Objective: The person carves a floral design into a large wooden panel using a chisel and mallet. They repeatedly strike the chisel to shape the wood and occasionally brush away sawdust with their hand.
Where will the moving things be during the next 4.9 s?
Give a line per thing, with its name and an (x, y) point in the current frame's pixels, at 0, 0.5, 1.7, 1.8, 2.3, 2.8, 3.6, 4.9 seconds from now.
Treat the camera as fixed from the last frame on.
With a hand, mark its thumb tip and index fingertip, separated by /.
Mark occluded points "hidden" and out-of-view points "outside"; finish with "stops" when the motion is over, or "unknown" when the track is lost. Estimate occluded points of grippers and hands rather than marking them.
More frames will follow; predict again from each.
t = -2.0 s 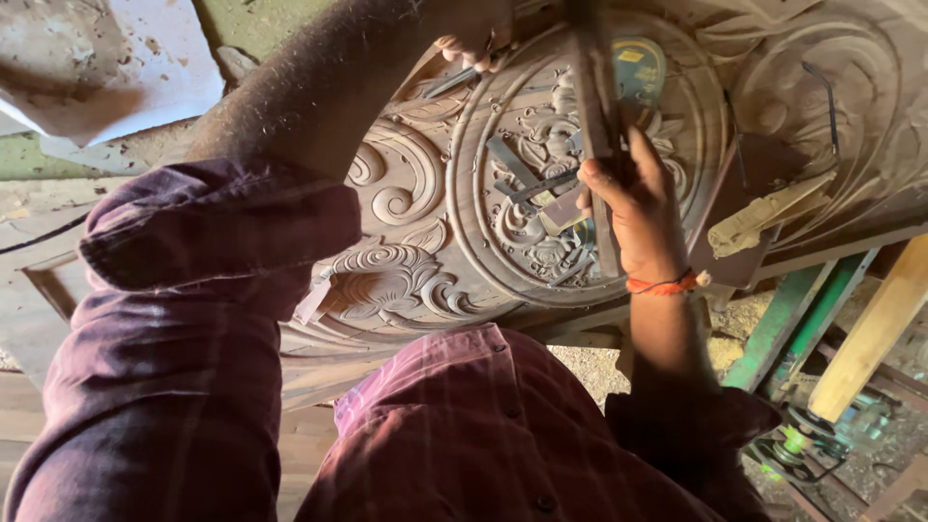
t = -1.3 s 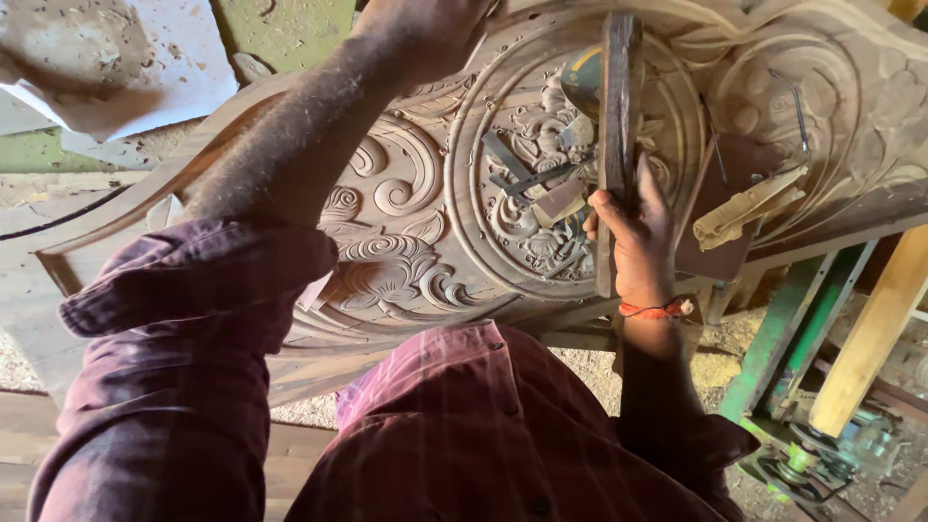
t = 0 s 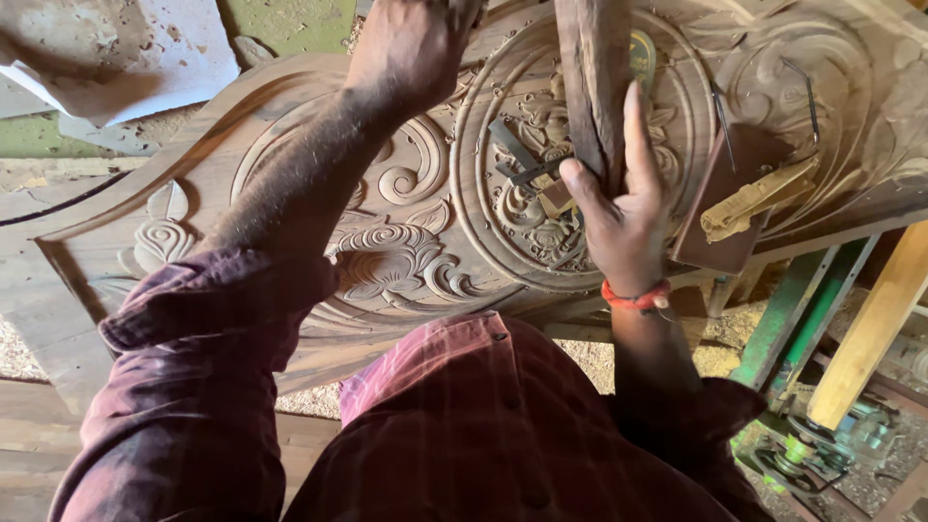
wooden stick mallet: (597, 94) (573, 68) (624, 101) (604, 103) (593, 115) (649, 186) (602, 207) (586, 238)
thin dark metal chisel: hidden hidden (470, 70) (467, 70) (459, 77) (449, 139) (429, 263) hidden
left hand: (440, 18)/outside (441, 23)/outside (485, 40)/(492, 36) (487, 40)/(492, 36) (503, 41)/(501, 41) (467, 128)/(457, 127) (440, 290)/(428, 290) (315, 186)/(356, 183)
right hand: (565, 157)/(631, 81) (551, 107)/(614, 18) (597, 128)/(639, 59) (592, 133)/(629, 67) (590, 139)/(608, 88) (620, 227)/(628, 210) (581, 230)/(605, 221) (546, 281)/(563, 278)

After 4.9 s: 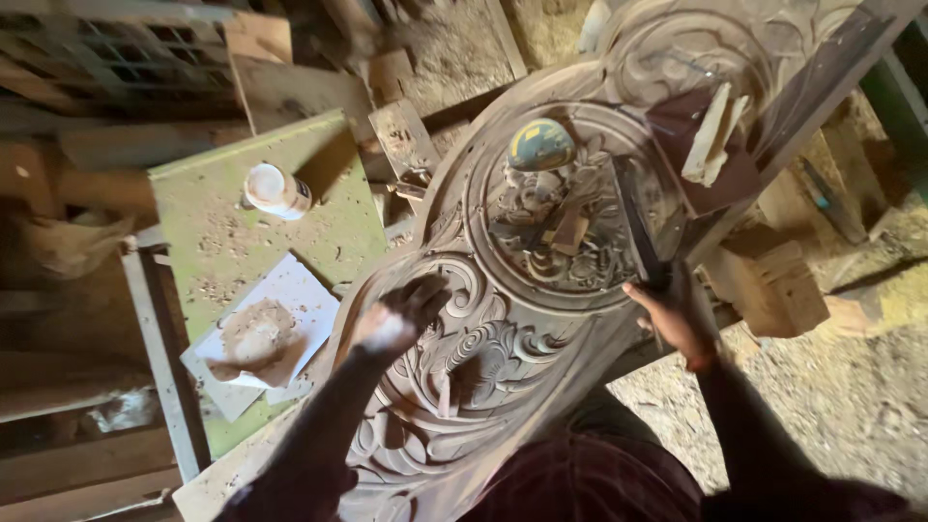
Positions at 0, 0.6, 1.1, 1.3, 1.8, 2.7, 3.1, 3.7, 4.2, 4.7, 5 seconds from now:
wooden stick mallet: (641, 239) (442, 368) (436, 324) (446, 316) (454, 315) (656, 241) (641, 188) (657, 187) (658, 185) stops
thin dark metal chisel: hidden hidden hidden hidden hidden (393, 334) (516, 358) hidden hidden (537, 320) (537, 320)
flat steel chisel: (545, 226) (545, 226) (545, 226) (545, 226) (545, 226) (545, 226) (545, 226) (545, 226) (549, 222) (459, 232) (458, 184)
left hand: (427, 309)/(447, 293) (428, 282)/(446, 271) (427, 283)/(447, 270) (429, 285)/(447, 269) (433, 285)/(449, 270) (430, 349)/(416, 338) (521, 370)/(502, 356) (544, 303)/(534, 307) (556, 237)/(550, 241) (472, 225)/(475, 230) (473, 183)/(467, 183)
right hand: (631, 290)/(648, 280) (499, 384)/(500, 357) (494, 349)/(489, 320) (504, 336)/(488, 309) (515, 324)/(495, 303) (638, 292)/(661, 276) (625, 233)/(655, 194) (625, 226)/(656, 205) (628, 225)/(657, 207) (641, 231)/(677, 207) (655, 226)/(691, 203)

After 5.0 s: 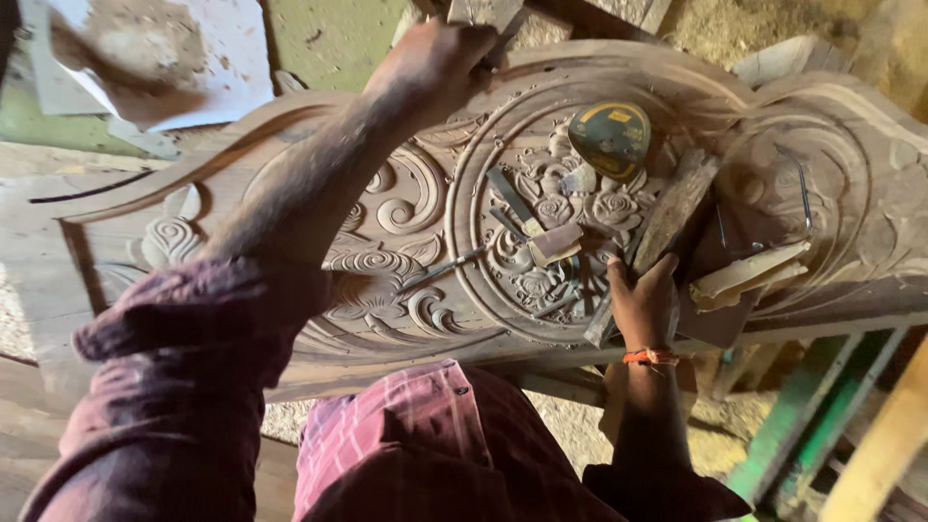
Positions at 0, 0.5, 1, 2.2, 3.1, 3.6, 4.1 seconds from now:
wooden stick mallet: (661, 235) (705, 225) (552, 72) (495, 67) (661, 224) (664, 204) (664, 204)
flat steel chisel: (478, 58) (481, 88) (459, 91) (461, 92) (414, 252) (471, 204) (471, 141)
left hand: (492, 72)/(487, 66) (484, 84)/(481, 66) (465, 85)/(453, 71) (462, 95)/(450, 87) (443, 242)/(436, 240) (474, 239)/(486, 201) (504, 213)/(477, 146)
right hand: (612, 260)/(656, 265) (664, 270)/(679, 261) (565, 122)/(594, 58) (523, 110)/(529, 50) (607, 259)/(662, 226) (488, 231)/(483, 215) (501, 153)/(498, 144)

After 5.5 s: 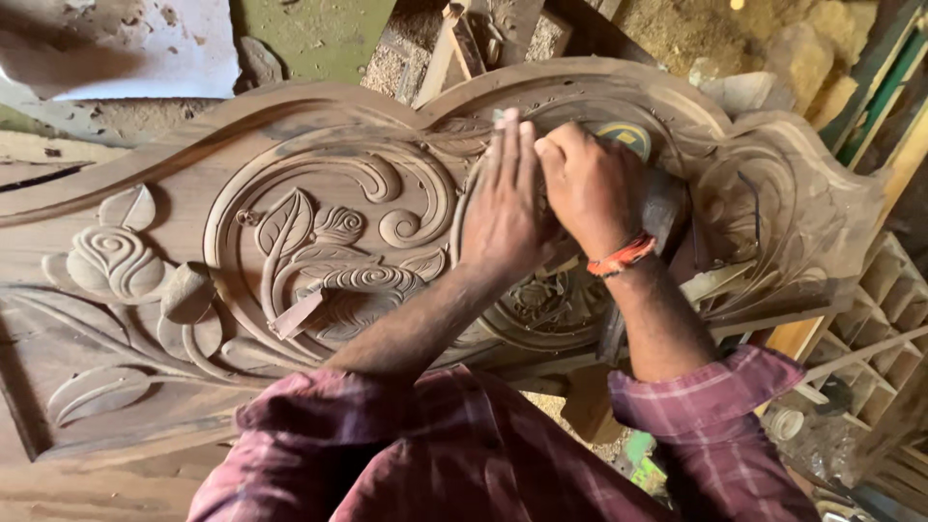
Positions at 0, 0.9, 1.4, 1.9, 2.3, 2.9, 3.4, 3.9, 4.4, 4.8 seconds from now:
flat steel chisel: (531, 130) (486, 149) (464, 140) (477, 137) (476, 133) (474, 140) (491, 138) (621, 201) (604, 244) (586, 262)
left hand: (546, 231)/(516, 128) (518, 222)/(473, 134) (517, 212)/(449, 120) (532, 200)/(458, 112) (524, 211)/(465, 112) (521, 205)/(458, 112) (533, 198)/(474, 109) (415, 305)/(435, 271) (377, 357)/(393, 345) (351, 376)/(364, 361)
right hand: (534, 134)/(545, 145) (498, 146)/(507, 152) (485, 129)/(495, 131) (500, 123)/(511, 122) (498, 125)/(510, 129) (492, 127)/(505, 128) (503, 126)/(523, 128) (630, 215)/(625, 215) (542, 260)/(563, 233) (531, 264)/(542, 243)

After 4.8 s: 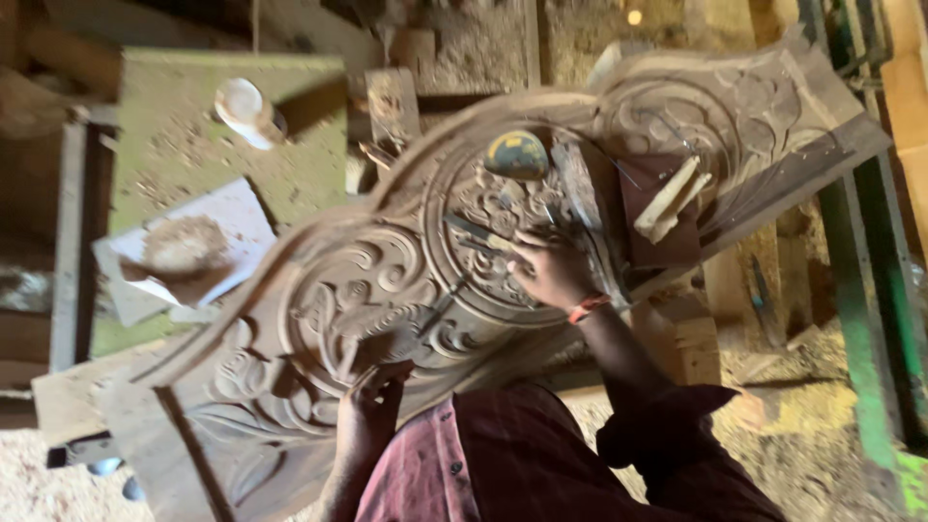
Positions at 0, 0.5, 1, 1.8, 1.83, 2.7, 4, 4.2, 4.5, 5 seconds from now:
small folded brown sandpaper: (278, 377) (278, 377) (265, 364) (352, 244) (361, 233) (379, 200) (374, 194) (396, 187) (398, 183) (388, 178)
left hand: (398, 378)/(404, 365) (249, 401)/(257, 391) (305, 370)/(288, 364) (360, 258)/(334, 237) (369, 245)/(348, 222) (375, 229)/(385, 205) (386, 210)/(402, 192) (398, 210)/(410, 194) (392, 207)/(405, 189) (379, 203)/(396, 188)
right hand: (515, 255)/(515, 236) (543, 269)/(550, 251) (537, 297)/(555, 277) stops

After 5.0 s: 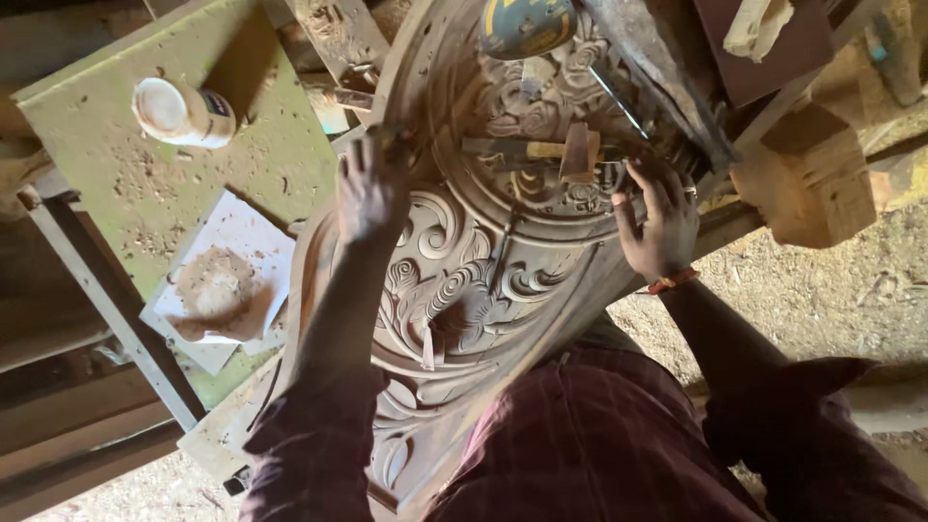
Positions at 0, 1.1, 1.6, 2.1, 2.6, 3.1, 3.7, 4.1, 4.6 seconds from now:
small folded brown sandpaper: (386, 139) (368, 167) (391, 138) (398, 133) (393, 166) (389, 167) (410, 126) (412, 127) (326, 318)
left hand: (391, 172)/(400, 146) (385, 176)/(393, 150) (404, 180)/(400, 147) (413, 169)/(416, 149) (413, 183)/(410, 155) (410, 187)/(413, 154) (416, 160)/(425, 135) (418, 151)/(430, 127) (346, 316)/(348, 299)

